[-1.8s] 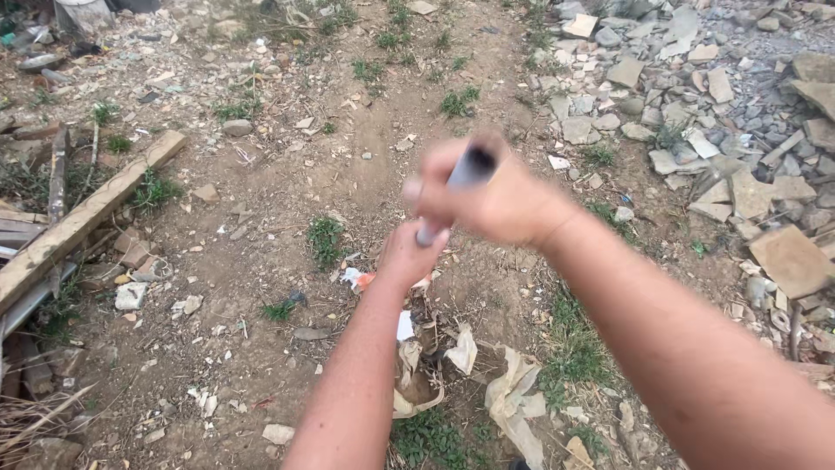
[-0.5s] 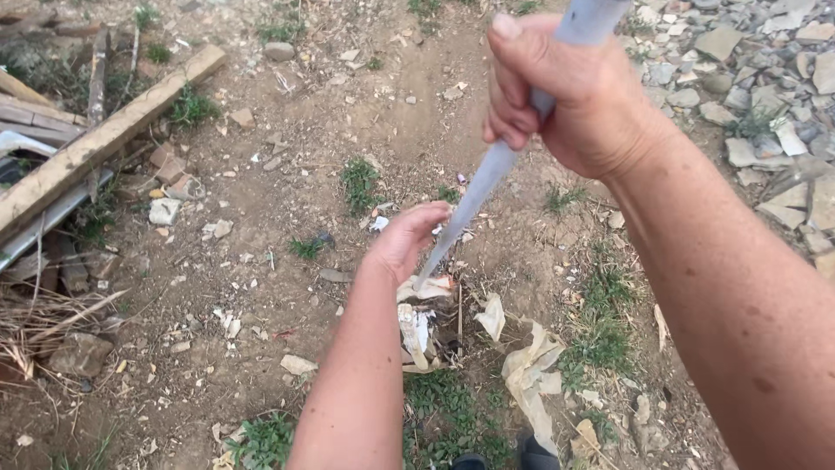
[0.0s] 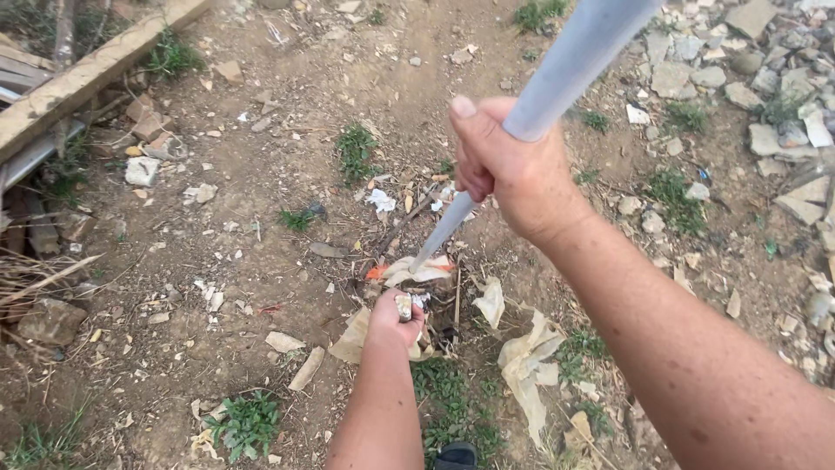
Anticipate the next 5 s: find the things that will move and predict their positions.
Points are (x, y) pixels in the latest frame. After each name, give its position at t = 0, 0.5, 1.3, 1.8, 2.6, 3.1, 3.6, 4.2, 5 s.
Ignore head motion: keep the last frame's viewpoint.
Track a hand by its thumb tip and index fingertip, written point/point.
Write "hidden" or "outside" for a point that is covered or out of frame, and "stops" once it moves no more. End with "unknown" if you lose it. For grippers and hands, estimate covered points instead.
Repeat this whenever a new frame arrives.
broom with grey handle and orange head: (462, 206) (398, 429) hidden hidden hidden hidden hidden hidden hidden
beige long-handled dustpan: (411, 333) outside hidden hidden hidden hidden hidden hidden hidden
bunch of twigs and paper litter: (431, 320) (363, 424) outside outside hidden hidden hidden hidden hidden
left hand: (402, 287)/(404, 289) (339, 322)/(338, 325) outside outside unknown

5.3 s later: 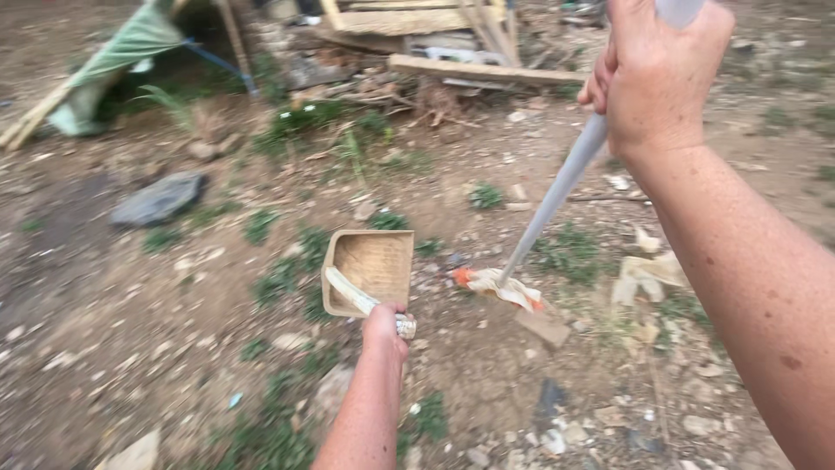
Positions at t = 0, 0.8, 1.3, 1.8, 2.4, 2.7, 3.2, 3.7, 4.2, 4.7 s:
broom with grey handle and orange head: (569, 176) (631, 225) (643, 220) (750, 107) (746, 152) (707, 126) (716, 87) (715, 125) (748, 106) (763, 160)
beige long-handled dustpan: (369, 273) (502, 262) (509, 273) (545, 256) (583, 250) (585, 259) (575, 251) (571, 241) (561, 232) (561, 232)
large crumpled beige sheet: (646, 277) (646, 277) (646, 277) (655, 204) (666, 228) (640, 223) (621, 216) (621, 199) (606, 196) (606, 196)
dark wooden stick: hidden (620, 230) (620, 230) (620, 230) (620, 230) (620, 230) (620, 230) (620, 230) (609, 209) (558, 218)
teal and white wrapper: (690, 239) (690, 239) (690, 239) (690, 239) (690, 239) (690, 239) hidden hidden hidden (657, 203)
left hand: (398, 306)/(396, 306) (502, 257)/(499, 257) (501, 251)/(502, 254) (546, 232)/(546, 234) (573, 216)/(576, 221) (574, 216)/(580, 220) (566, 203)/(575, 209) (565, 190)/(558, 200) (768, 156)/(771, 158) (776, 202)/(781, 208)
right hand: outside/(614, 67) (671, 114)/(668, 148) (694, 140)/(680, 170) (823, 16)/(802, 58) (790, 117)/(767, 142) (759, 83)/(738, 107) (765, 46)/(748, 78) (759, 93)/(744, 115) outside/(787, 28) (757, 107)/(762, 121)

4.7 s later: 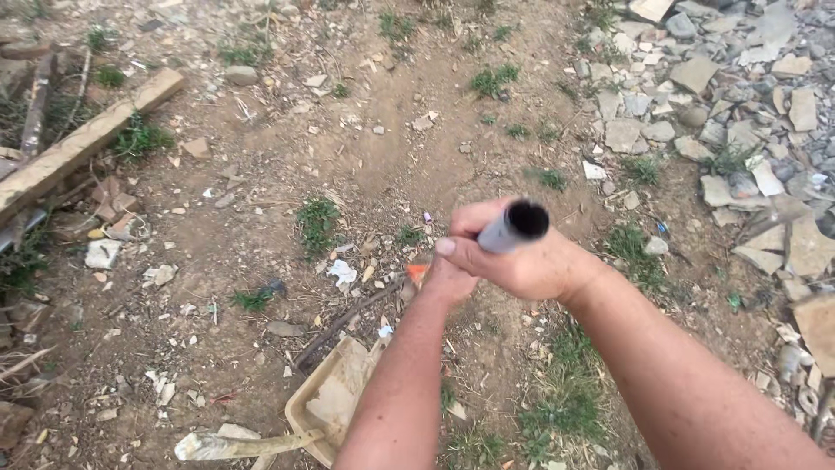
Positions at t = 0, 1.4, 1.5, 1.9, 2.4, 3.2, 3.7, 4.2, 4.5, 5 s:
broom with grey handle and orange head: (470, 255) (420, 217) (411, 206) (411, 260) (470, 279) (498, 378) (465, 403) (430, 390) (419, 333) (429, 377)
teal and white wrapper: (386, 330) (370, 323) (366, 324) (366, 324) hidden hidden hidden hidden hidden hidden
left hand: (492, 258)/(493, 251) (455, 231)/(446, 243) (450, 222)/(443, 232) (444, 262)/(444, 254) (492, 298)/(474, 283) (516, 370)/(505, 362) (494, 373)/(479, 358) (472, 368)/(461, 357) (462, 329)/(459, 316) (472, 360)/(460, 350)
right hand: (448, 249)/(474, 265) (408, 13)/(442, 83) (416, 42)/(442, 109) (381, 225)/(405, 258) (591, 46)/(597, 136) (537, 372)/(538, 404) (771, 393)/(713, 405) (469, 367)/(467, 396) (443, 352)/(453, 376) (403, 409)/(409, 408)

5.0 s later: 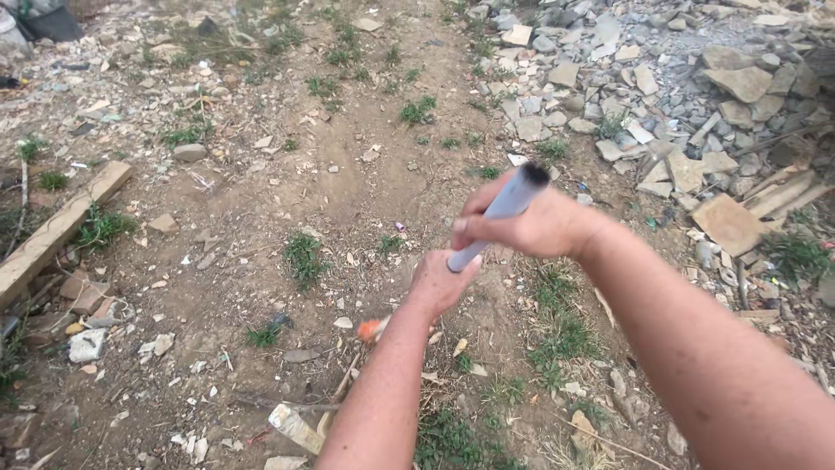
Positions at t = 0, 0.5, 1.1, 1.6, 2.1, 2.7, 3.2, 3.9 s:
broom with grey handle and orange head: (457, 262) (448, 226) (523, 206) (537, 236) (672, 166) (715, 169) (653, 205) (544, 206)
left hand: (478, 264)/(467, 268) (469, 232)/(458, 238) (534, 217)/(519, 230) (548, 248)/(538, 248) (669, 193)/(656, 198) (708, 189)/(691, 203) (632, 230)/(626, 224) (531, 227)/(523, 220)
right hand: (459, 234)/(459, 245) (470, 160)/(479, 180) (614, 44)/(611, 83) (561, 191)/(562, 209) (747, 87)/(739, 112) (811, 78)/(800, 101) (678, 180)/(674, 190) (567, 194)/(555, 193)

